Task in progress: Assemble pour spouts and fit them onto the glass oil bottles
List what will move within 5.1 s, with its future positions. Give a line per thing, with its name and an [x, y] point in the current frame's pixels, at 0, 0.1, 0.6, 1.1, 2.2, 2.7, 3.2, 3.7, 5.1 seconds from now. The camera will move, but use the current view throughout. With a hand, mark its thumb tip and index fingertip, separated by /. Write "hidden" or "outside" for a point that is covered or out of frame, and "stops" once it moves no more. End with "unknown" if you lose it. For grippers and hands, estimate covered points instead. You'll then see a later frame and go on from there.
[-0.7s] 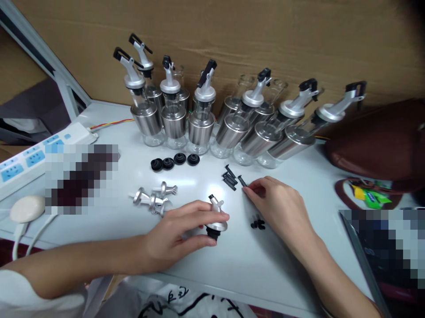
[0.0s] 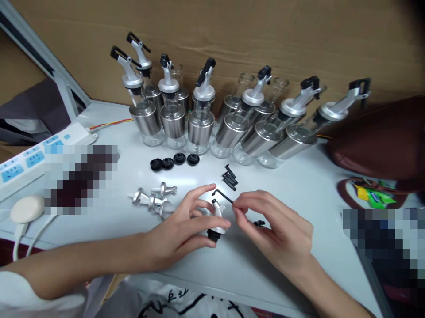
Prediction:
silver pour spout with black stopper: [216, 223] [216, 223] [215, 221] [218, 226] [215, 225] [210, 216] [213, 222] [213, 221] [252, 211]
black spout lever: [223, 195] [222, 199] [223, 203] [224, 207] [218, 205] [213, 196] [216, 203] [218, 203] [241, 187]
left hand: [212, 240]/[230, 230] [212, 239]/[230, 231] [213, 241]/[225, 226] [214, 250]/[225, 228] [213, 244]/[221, 225] [209, 236]/[209, 211] [212, 241]/[206, 214] [211, 239]/[195, 223] [178, 184]/[177, 171]
right hand: [239, 207]/[235, 213] [238, 210]/[234, 216] [231, 222]/[230, 214] [223, 243]/[221, 209] [225, 235]/[218, 211] [221, 230]/[220, 211] [215, 236]/[224, 223] [213, 240]/[226, 203] [249, 221]/[235, 210]

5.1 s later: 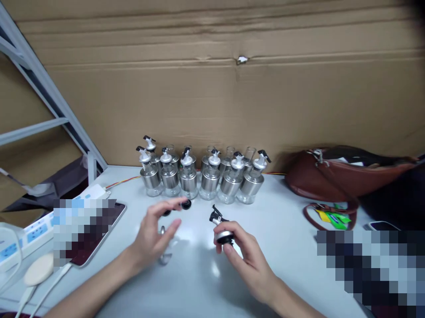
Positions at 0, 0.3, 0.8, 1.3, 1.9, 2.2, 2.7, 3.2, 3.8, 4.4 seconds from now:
silver pour spout with black stopper: [224, 234] [227, 227] [230, 223] [248, 208] [282, 215] [262, 233] [242, 238] [236, 242] [239, 236] [238, 244]
black spout lever: [216, 218] [219, 215] [221, 212] [249, 195] [300, 198] [278, 213] [249, 224] [247, 229] [248, 221] [248, 231]
glass oil bottle with steel sleeve: [174, 163] [174, 163] [173, 159] [188, 186] [234, 268] [235, 261] [231, 269] [226, 260] [228, 255] [226, 261]
left hand: [175, 218]/[174, 208] [172, 134]/[172, 126] [169, 153]/[172, 153] unknown
right hand: [223, 241]/[215, 236] [226, 233]/[219, 228] [229, 228]/[222, 221] [241, 218]/[239, 205] [270, 237]/[278, 212] [251, 265]/[263, 230] [238, 261]/[229, 240] [238, 259]/[232, 239] [236, 258]/[229, 234] [239, 263]/[229, 241]

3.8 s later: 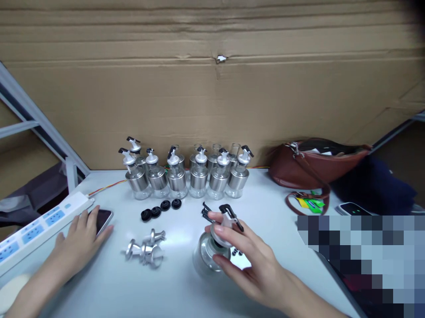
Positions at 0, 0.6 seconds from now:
black spout lever: [232, 215] [231, 225]
left hand: [111, 224]/[106, 202] [223, 297]/[211, 233]

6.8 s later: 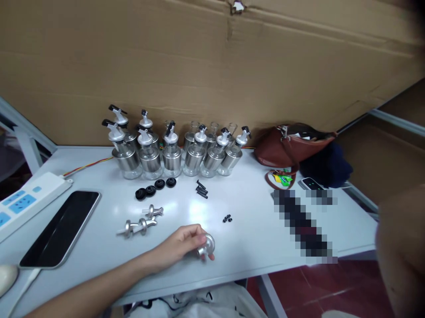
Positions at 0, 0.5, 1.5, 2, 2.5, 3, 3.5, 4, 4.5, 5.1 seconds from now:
silver pour spout: [207, 246] [196, 223] [195, 216] [196, 218] [194, 218] [193, 208] [190, 215] [190, 216] [192, 219] [195, 218]
small black spout cap: hidden hidden hidden hidden hidden hidden hidden hidden [217, 203] [205, 203]
left hand: [208, 234]/[202, 246] [193, 213]/[195, 220] [191, 210]/[201, 225] [200, 220]/[200, 222] [195, 220]/[200, 223] [196, 222]/[191, 208] [194, 226]/[199, 217] [193, 226]/[198, 218] [193, 230]/[199, 222] [195, 229]/[196, 216]

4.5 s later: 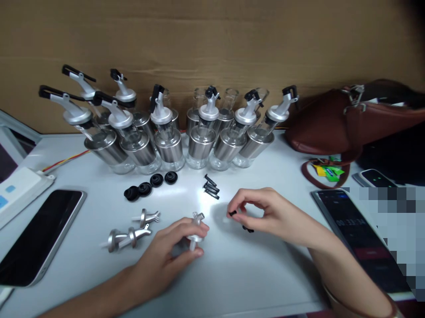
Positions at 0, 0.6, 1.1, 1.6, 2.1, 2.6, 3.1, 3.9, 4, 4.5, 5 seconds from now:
silver pour spout: [195, 233] [199, 235] [198, 235] [199, 240] [201, 243] [200, 243] [201, 250] [201, 249] [202, 245] [210, 225] [222, 223]
small black spout cap: [232, 213] [214, 216] [212, 219] [213, 222] [214, 224] [213, 225] [216, 233] [214, 232] [215, 229] hidden hidden
left hand: [197, 249]/[205, 240] [199, 250]/[200, 235] [194, 249]/[197, 235] [195, 254]/[203, 235] [202, 261]/[211, 246] [197, 261]/[207, 243] [204, 265]/[215, 263] [204, 266]/[209, 260] [199, 260]/[206, 242] [165, 226]/[165, 203] [138, 194]/[138, 177]
right hand: [234, 215]/[232, 219] [216, 219]/[214, 218] [212, 224]/[219, 230] [213, 219]/[208, 216] [212, 218]/[202, 225] [213, 224]/[202, 223] [216, 230]/[199, 236] [215, 229]/[202, 232] [216, 227]/[204, 230] [224, 215]/[217, 218] [235, 196]/[224, 211]

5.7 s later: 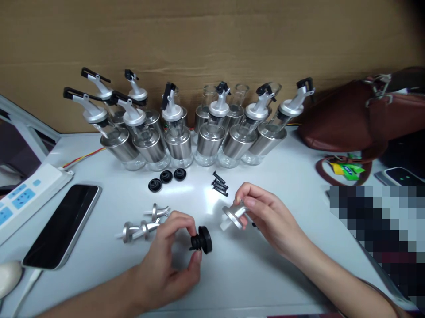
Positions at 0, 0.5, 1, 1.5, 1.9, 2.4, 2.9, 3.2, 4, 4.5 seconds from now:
silver pour spout: [233, 216] [220, 224] [216, 222] [216, 223] [215, 228] [213, 234] [212, 235] [211, 233] [206, 237] [208, 242]
small black spout cap: hidden hidden [235, 220] [235, 222] hidden hidden hidden [224, 250] [204, 249] [207, 265]
black ribbed rubber stopper: [202, 240] [196, 223] [204, 224] [203, 224] [204, 228] [204, 234] [202, 235] [203, 230] [206, 226] [208, 230]
left hand: [193, 249]/[197, 228] [192, 210]/[184, 205] [200, 234]/[192, 222] [200, 230]/[192, 225] [200, 234]/[195, 230] [201, 241]/[203, 245] [200, 242]/[198, 235] [197, 235]/[200, 222] [200, 236]/[207, 216] [207, 245]/[209, 221]
right hand: [237, 197]/[238, 209] [221, 224]/[231, 222] [218, 222]/[223, 220] [217, 224]/[220, 222] [217, 229]/[224, 232] [214, 233]/[224, 238] [213, 228]/[213, 233] [209, 234]/[203, 223] [214, 231]/[195, 217] [210, 249]/[207, 226]

